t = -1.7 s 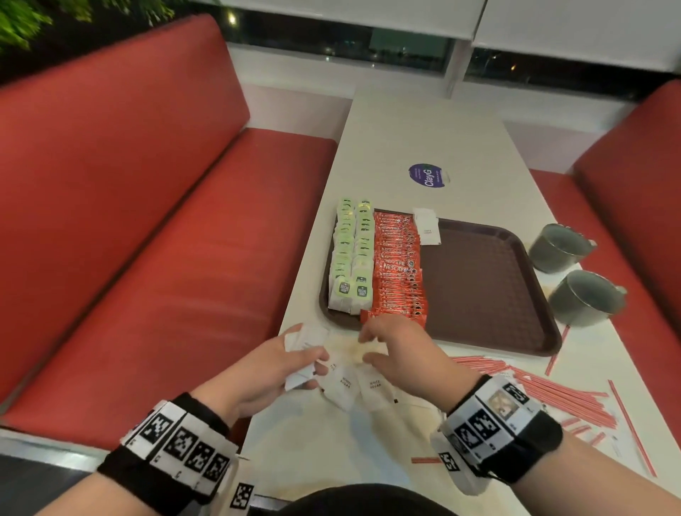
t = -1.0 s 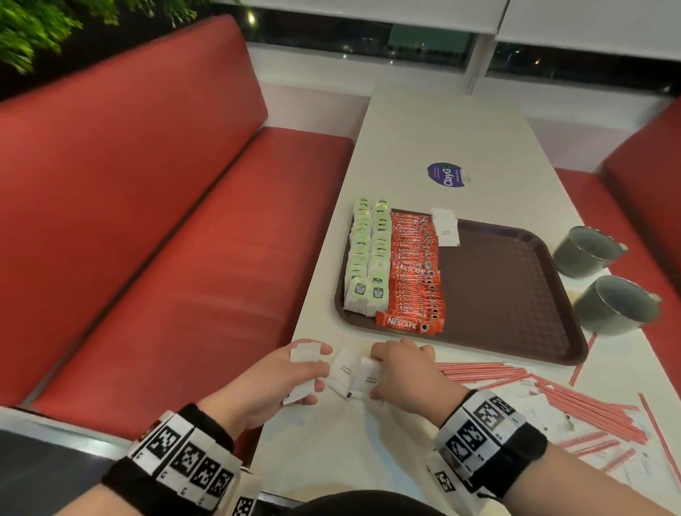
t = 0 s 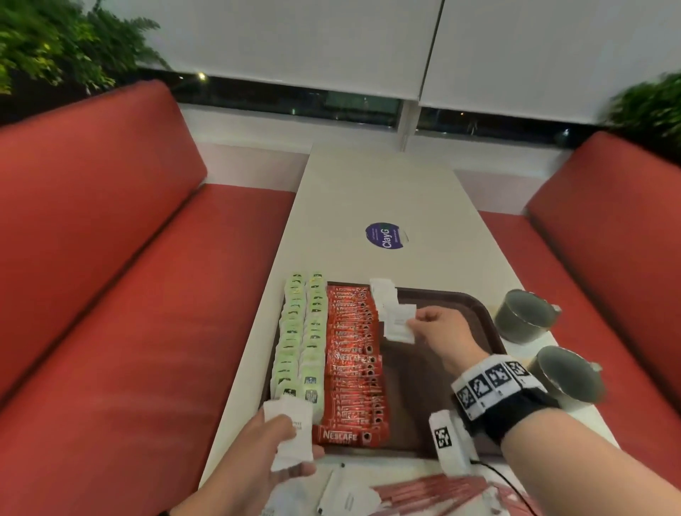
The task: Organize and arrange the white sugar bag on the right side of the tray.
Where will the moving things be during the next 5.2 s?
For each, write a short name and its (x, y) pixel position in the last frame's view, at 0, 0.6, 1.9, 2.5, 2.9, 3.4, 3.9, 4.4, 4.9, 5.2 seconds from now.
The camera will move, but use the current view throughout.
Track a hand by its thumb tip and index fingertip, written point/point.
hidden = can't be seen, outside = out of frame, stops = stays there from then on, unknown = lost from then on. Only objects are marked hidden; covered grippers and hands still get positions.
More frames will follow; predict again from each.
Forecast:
white sugar packet: (400, 322) (386, 306) (398, 307) (388, 309) (388, 306) (388, 306) hidden hidden hidden hidden
white sugar packet: hidden hidden hidden hidden (330, 374) (404, 311) (391, 314) (388, 313) (393, 314) hidden
white sugar packet: hidden hidden hidden hidden hidden hidden hidden hidden (371, 354) (398, 317)
small bunch of white sugar packets: (289, 431) (293, 426) (307, 396) (310, 396) (330, 399) (303, 398) (293, 400) (306, 393) (317, 407) (297, 405)
left hand: (292, 432)/(304, 406) (301, 430)/(306, 399) (314, 393)/(320, 374) (319, 394)/(319, 373) (338, 387)/(342, 364) (311, 413)/(317, 376) (304, 416)/(311, 383) (316, 404)/(322, 373) (323, 406)/(339, 389) (303, 405)/(314, 381)
right hand: (408, 323)/(405, 325) (394, 306)/(393, 307) (408, 310)/(403, 311) (400, 308)/(402, 305) (339, 388)/(348, 389) (412, 317)/(412, 317) (400, 316)/(401, 317) (397, 308)/(395, 308) (381, 361)/(380, 364) (407, 322)/(407, 326)

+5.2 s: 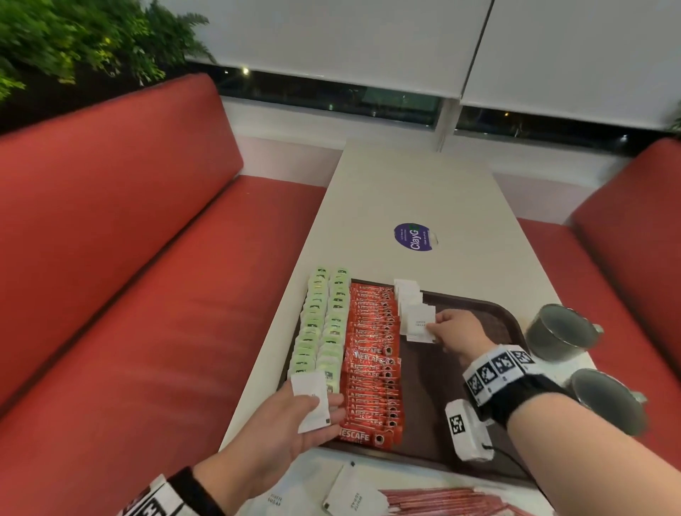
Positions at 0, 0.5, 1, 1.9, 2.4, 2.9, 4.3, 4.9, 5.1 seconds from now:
small bunch of white sugar packets: (311, 400) (309, 396) (351, 384) (413, 331) stops
stack of white sugar packets: hidden hidden hidden (275, 506) outside outside (220, 494) (255, 515) outside
white sugar packet: hidden hidden hidden (354, 493) (354, 493) (354, 493) hidden (274, 485) (275, 490)
left hand: (316, 401)/(330, 379) (314, 382)/(324, 370) (352, 380)/(356, 364) (252, 422)/(261, 418) (292, 513)/(276, 456) (291, 501)/(279, 457) (234, 501)/(238, 484) outside outside
right hand: (430, 328)/(430, 332) (423, 318)/(428, 317) (357, 393)/(367, 401) (422, 317)/(429, 322) outside outside (291, 505)/(289, 473) (282, 484)/(259, 476) (278, 503)/(252, 487)

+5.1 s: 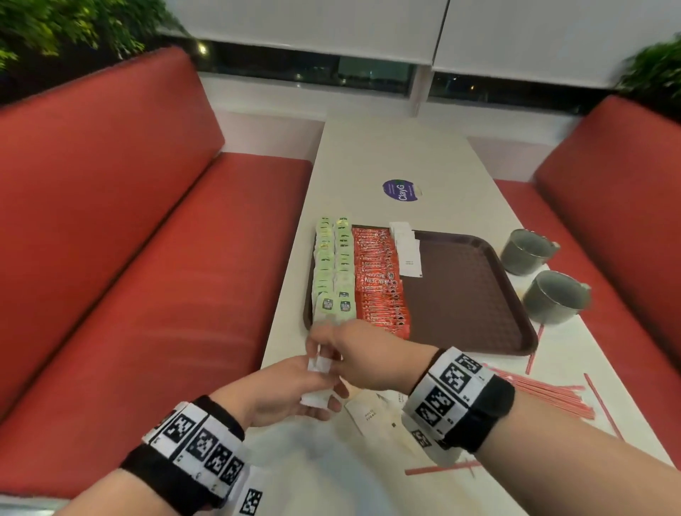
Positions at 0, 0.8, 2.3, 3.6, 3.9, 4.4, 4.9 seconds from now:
stack of white sugar packets: (317, 392) (317, 386) (314, 382) (344, 361) (347, 373) (334, 380) (333, 376)
white sugar packet: hidden hidden (377, 370) (368, 352) (356, 361) hidden hidden
left hand: (341, 374)/(348, 380) (340, 389)/(336, 376) (330, 370)/(334, 370) (348, 381)/(372, 351) (362, 370)/(369, 365) (342, 373)/(352, 348) (355, 376)/(355, 347)
right hand: (328, 362)/(307, 354) (366, 397)/(354, 398) (392, 364)/(373, 353) (370, 324)/(368, 327) (355, 338)/(347, 335) (398, 390)/(397, 374) (387, 390)/(390, 383)

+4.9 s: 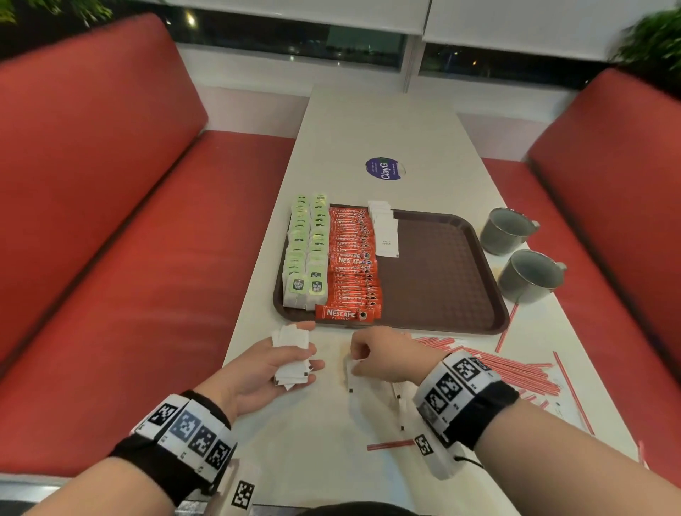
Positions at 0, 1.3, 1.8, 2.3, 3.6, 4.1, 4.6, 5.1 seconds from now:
stack of white sugar packets: (292, 355) (309, 370) (315, 360) (310, 356) (315, 303) (349, 283) (339, 285) (335, 284)
white sugar packet: hidden (464, 394) (464, 394) (467, 391) (387, 250) (393, 231) hidden hidden
white sugar packet: hidden hidden hidden hidden hidden (359, 269) (394, 257) (389, 256)
left hand: (316, 356)/(320, 327) (328, 358)/(341, 346) (334, 345)/(347, 337) (330, 354)/(346, 339) (333, 302)/(340, 300) (368, 287)/(372, 268) (345, 288)/(354, 272) (345, 289)/(348, 274)
right hand: (352, 369)/(354, 362) (461, 417)/(463, 390) (452, 408)/(464, 375) (478, 402)/(481, 411) (394, 259)/(399, 266) (363, 270)/(372, 275) (403, 257)/(402, 260) (388, 240)/(392, 245)

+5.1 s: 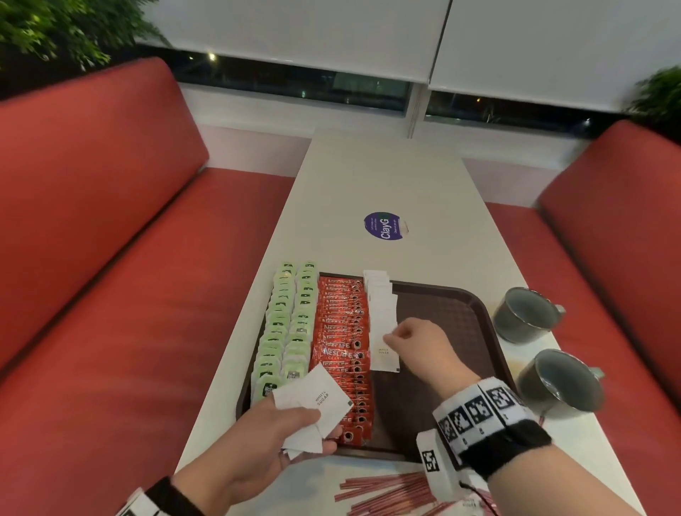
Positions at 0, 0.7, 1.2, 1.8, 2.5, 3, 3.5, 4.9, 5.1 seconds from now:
stack of white sugar packets: (311, 410) (308, 417) (307, 422) (302, 426) (301, 435) (339, 428) (361, 426) (325, 423) (340, 423)
white sugar packet: hidden hidden hidden (396, 362) (388, 388) (389, 375) hidden hidden hidden
white sugar packet: hidden hidden hidden hidden hidden hidden (369, 407) (389, 405) hidden
left hand: (323, 419)/(330, 393) (319, 424)/(333, 401) (323, 429)/(329, 402) (311, 437)/(332, 409) (312, 446)/(323, 403) (357, 441)/(365, 399) (379, 432)/(382, 393) (337, 416)/(340, 393) (352, 420)/(356, 393)
right hand: (383, 333)/(388, 337) (402, 364)/(401, 367) (385, 351)/(391, 354) (409, 364)/(408, 371) (403, 382)/(405, 373) (349, 422)/(359, 426) (374, 411)/(385, 422) (392, 376)/(397, 377) (356, 427)/(360, 427)

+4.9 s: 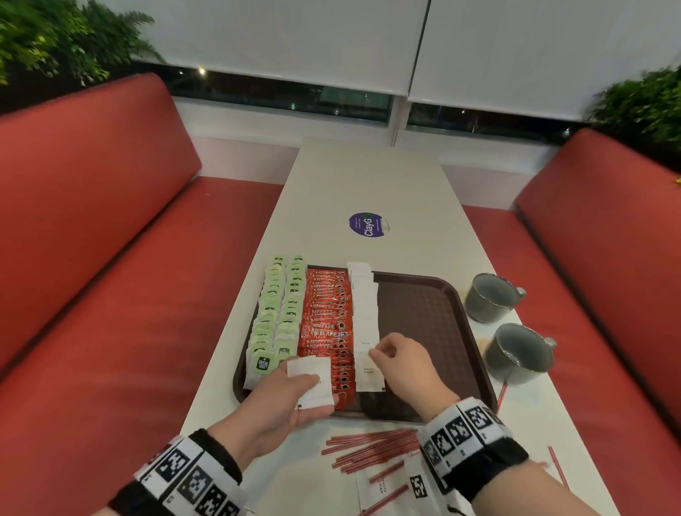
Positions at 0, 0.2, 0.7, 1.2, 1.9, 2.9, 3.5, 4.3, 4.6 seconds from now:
stack of white sugar packets: (311, 382) (323, 381) (300, 394) (284, 417) (343, 406) (370, 388) stops
white sugar packet: hidden (329, 371) (379, 358) (369, 381) hidden hidden hidden hidden hidden
red stirrer straw: (384, 500) (384, 500) (384, 500) (384, 500) (384, 500) (384, 500) (384, 500) (373, 472) hidden
left hand: (322, 377)/(324, 360) (334, 380)/(339, 359) (306, 379)/(314, 370) (287, 408)/(292, 391) (339, 417)/(346, 402) (206, 466)/(212, 457) (288, 463)/(295, 458) (331, 481)/(341, 493) outside/(381, 486)
right hand: (370, 347)/(375, 349) (338, 385)/(342, 386) (392, 362)/(395, 369) (385, 379)/(389, 388) (350, 414)/(361, 424) (382, 387)/(392, 384) outside outside/(413, 485) outside/(394, 482)

